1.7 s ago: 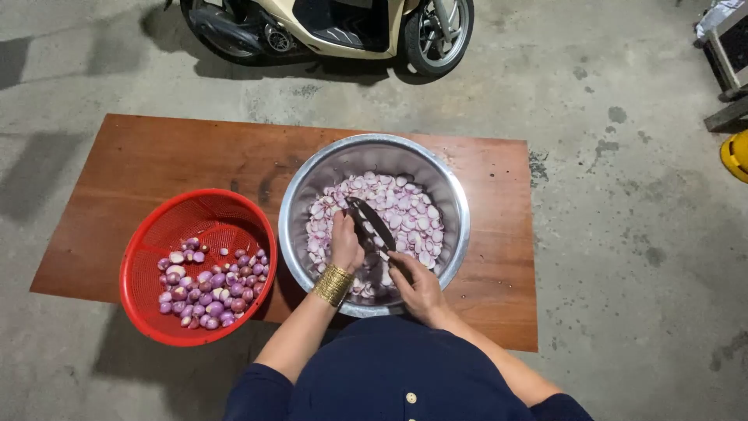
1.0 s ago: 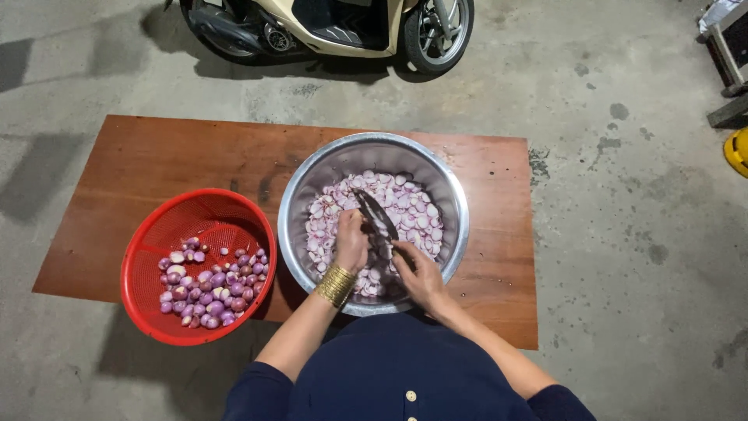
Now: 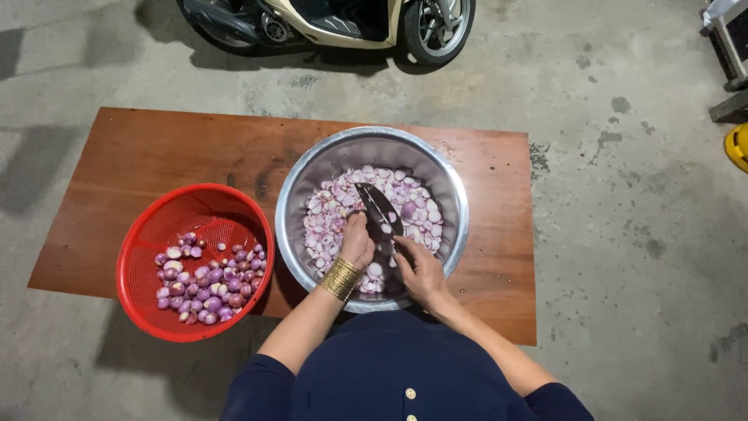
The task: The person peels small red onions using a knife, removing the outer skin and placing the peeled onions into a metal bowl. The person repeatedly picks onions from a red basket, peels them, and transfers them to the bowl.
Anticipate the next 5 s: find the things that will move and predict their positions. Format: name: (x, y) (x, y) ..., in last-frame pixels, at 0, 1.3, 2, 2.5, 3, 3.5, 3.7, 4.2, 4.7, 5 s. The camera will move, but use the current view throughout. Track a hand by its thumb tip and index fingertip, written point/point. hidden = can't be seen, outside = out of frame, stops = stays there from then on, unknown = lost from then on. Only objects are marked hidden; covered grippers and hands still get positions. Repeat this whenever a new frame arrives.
dark-bladed knife with wooden handle: (388, 219) (446, 233) (454, 228) (408, 223) (374, 228) (374, 222) (377, 218) (379, 225) (377, 221) (382, 215)
small red onion: (359, 215) (429, 201) (417, 205) (385, 207) (346, 207) (346, 207) (353, 206) (354, 205) (351, 205) (361, 210)
left hand: (365, 212)/(371, 212) (429, 209)/(434, 195) (420, 210)/(419, 194) (383, 209)/(379, 197) (344, 209)/(348, 203) (348, 206)/(353, 207) (359, 210)/(362, 215) (354, 204)/(358, 212) (351, 209)/(356, 212) (365, 211)/(369, 218)
right hand: (396, 255)/(394, 235) (450, 261)/(454, 243) (451, 263)/(454, 246) (413, 256)/(417, 237) (384, 271)/(385, 251) (385, 262)/(384, 243) (385, 251)/(383, 233) (388, 264)/(387, 245) (387, 259)/(384, 241) (388, 251)/(386, 232)

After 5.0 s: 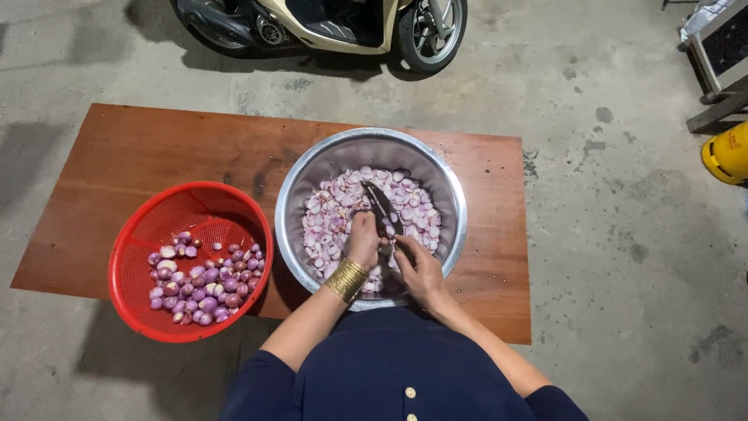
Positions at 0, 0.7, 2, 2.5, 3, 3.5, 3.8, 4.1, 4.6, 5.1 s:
dark-bladed knife with wooden handle: (390, 218) (391, 218) (398, 214) (395, 215) (396, 219) (387, 235) (391, 229) (396, 220) (399, 216) (391, 230)
small red onion: (366, 213) (366, 210) (382, 215) (386, 222) (378, 217) (352, 215) (354, 212) (367, 210) (380, 217) (358, 216)
left hand: (370, 214)/(374, 221) (371, 210)/(373, 214) (385, 213)/(385, 214) (393, 221)/(389, 219) (383, 215)/(383, 221) (366, 216)/(369, 212) (369, 214)/(375, 207) (377, 212)/(379, 208) (385, 216)/(387, 218) (370, 215)/(373, 210)
right hand: (396, 253)/(395, 234) (398, 252)/(396, 234) (407, 246)/(406, 230) (405, 246)/(406, 229) (404, 253)/(404, 235) (396, 271)/(393, 253) (400, 268)/(398, 249) (404, 256)/(403, 238) (407, 248)/(406, 230) (401, 268)/(399, 250)

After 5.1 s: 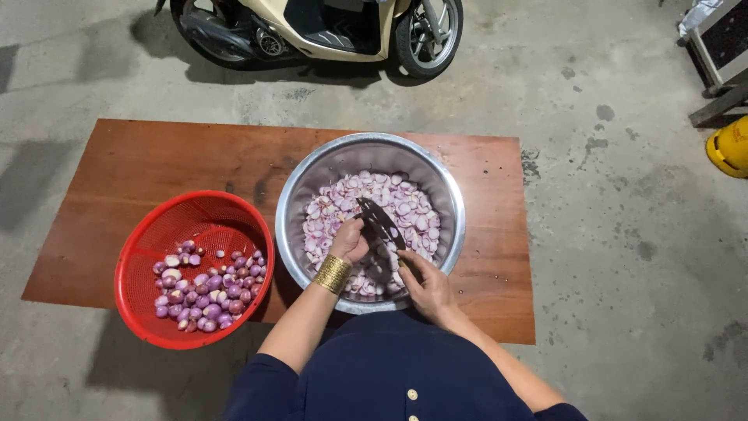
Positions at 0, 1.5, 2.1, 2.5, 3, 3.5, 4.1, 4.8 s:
dark-bladed knife with wooden handle: (390, 233) (392, 229) (392, 234) (393, 230) (398, 222) (413, 223) (411, 234) (390, 227)
small red onion: hidden hidden hidden hidden hidden hidden (162, 278) (337, 209)
left hand: (371, 219)/(374, 214) (379, 220)/(376, 215) (369, 218)/(373, 212) (370, 222)/(366, 221) (378, 235)/(373, 218) (390, 249)/(384, 249) (169, 273)/(162, 274) (325, 212)/(335, 199)
right hand: (401, 270)/(399, 252) (403, 265)/(401, 246) (404, 271)/(401, 252) (404, 268)/(402, 249) (413, 259)/(414, 234) (430, 261)/(446, 222) (424, 258)/(427, 246) (411, 264)/(407, 250)

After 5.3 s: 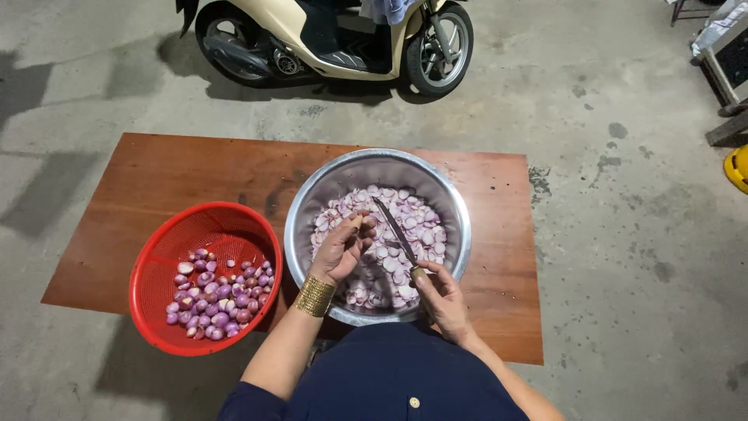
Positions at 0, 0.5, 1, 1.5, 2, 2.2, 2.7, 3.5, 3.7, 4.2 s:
dark-bladed knife with wooden handle: (404, 243) (405, 241) (403, 238) (393, 243) (395, 241) (391, 242) (388, 239) (399, 232) (391, 242) (398, 236)
small red onion: (367, 221) (377, 227) (379, 239) (359, 227) (364, 230) (359, 229) (356, 232) (376, 234) (359, 235) (372, 232)
left hand: (358, 223)/(366, 211) (381, 228)/(380, 218) (385, 240)/(382, 228) (369, 231)/(364, 221) (369, 234)/(366, 225) (364, 229)/(363, 227) (367, 225)/(368, 220) (379, 233)/(380, 234) (366, 235)/(367, 233) (375, 231)/(376, 231)
right hand: (418, 278)/(419, 263) (418, 276)/(422, 256) (415, 270)/(418, 253) (407, 275)/(409, 258) (410, 272)/(413, 254) (409, 276)/(411, 257) (400, 271)/(402, 254) (410, 262)/(412, 247) (401, 277)/(403, 260) (409, 268)/(411, 252)

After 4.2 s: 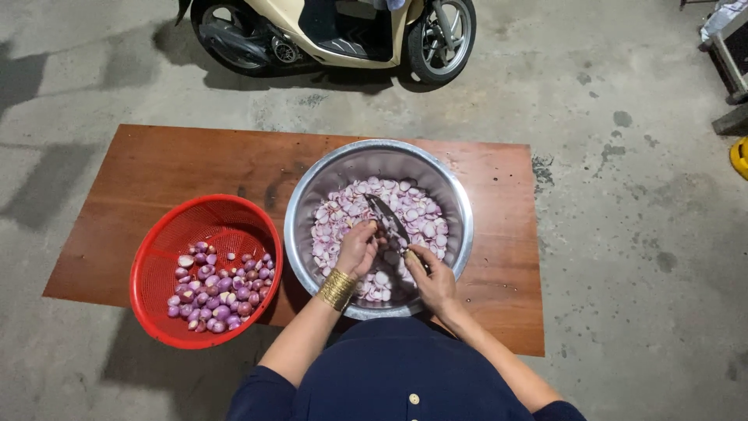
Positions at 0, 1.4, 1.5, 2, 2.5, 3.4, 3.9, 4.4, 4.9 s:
dark-bladed knife with wooden handle: (397, 229) (389, 238) (391, 235) (398, 228) (391, 238) (400, 230) (431, 220) (433, 229) (398, 240)
small red onion: (372, 225) (354, 226) (358, 225) (376, 227) (357, 224) hidden hidden hidden hidden
left hand: (375, 224)/(376, 223) (362, 228)/(362, 225) (365, 232)/(364, 228) (381, 228)/(378, 225) (361, 229)/(359, 222) (401, 260)/(394, 254) (341, 234)/(338, 243) (248, 307)/(228, 303) (268, 265)/(269, 263)
right hand: (409, 262)/(411, 245) (404, 270)/(406, 253) (406, 267)/(407, 251) (411, 258)/(413, 242) (405, 270)/(407, 252) (420, 267)/(432, 238) (440, 262)/(460, 229) (451, 261)/(451, 251) (422, 268)/(421, 257)

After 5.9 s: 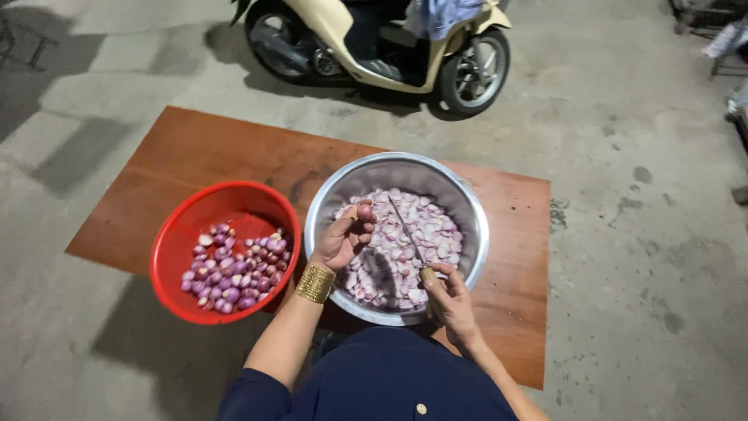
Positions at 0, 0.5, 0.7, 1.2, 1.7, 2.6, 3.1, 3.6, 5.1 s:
small red onion: (365, 212) (395, 221) (401, 225) (402, 235) (389, 229) (369, 227) (371, 226) (378, 231) (390, 233)
left hand: (357, 215)/(369, 205) (390, 221)/(393, 210) (400, 228)/(402, 218) (407, 241)/(404, 228) (397, 231)/(395, 222) (379, 230)/(379, 221) (386, 225)/(387, 216) (387, 231)/(385, 231) (393, 233)/(393, 232)

